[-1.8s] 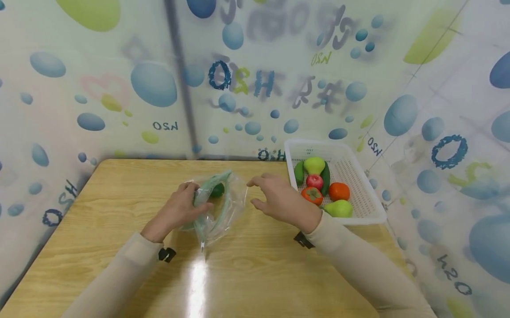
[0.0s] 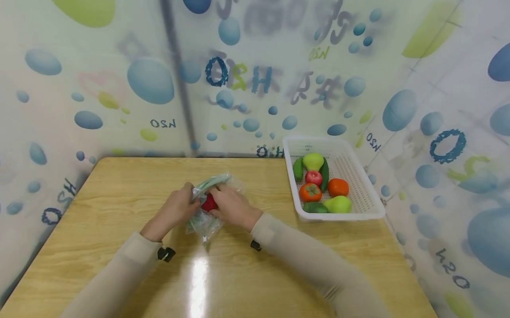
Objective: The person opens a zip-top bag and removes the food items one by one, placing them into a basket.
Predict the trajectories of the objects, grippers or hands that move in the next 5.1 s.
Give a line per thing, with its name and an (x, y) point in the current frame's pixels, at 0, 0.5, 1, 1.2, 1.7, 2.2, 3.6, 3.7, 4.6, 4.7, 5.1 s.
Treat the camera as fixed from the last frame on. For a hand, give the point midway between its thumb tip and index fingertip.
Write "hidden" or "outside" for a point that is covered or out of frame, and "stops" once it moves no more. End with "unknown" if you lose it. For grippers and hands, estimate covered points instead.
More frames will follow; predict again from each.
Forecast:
dark red round fruit: (210, 203) (210, 205) (212, 205) (215, 201) (237, 191) (281, 175) (324, 191) stops
right hand: (204, 201) (205, 202) (207, 204) (209, 202) (231, 192) (276, 175) (320, 183) (316, 181) (244, 193) (233, 197) (211, 201)

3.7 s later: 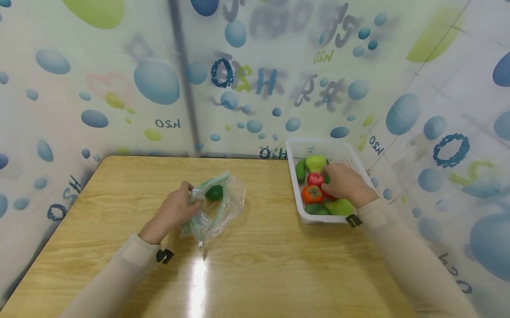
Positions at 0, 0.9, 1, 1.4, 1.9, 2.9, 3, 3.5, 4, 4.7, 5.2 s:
dark green lime: (214, 193) (214, 193) (214, 193) (216, 193) (214, 193) (217, 197) (217, 197) (219, 197) (226, 198) (255, 184) (285, 166)
right hand: (318, 183) (247, 193) (237, 197) (215, 201) (211, 194) (210, 198) (211, 198) (213, 200) (218, 202) (247, 186) (277, 167)

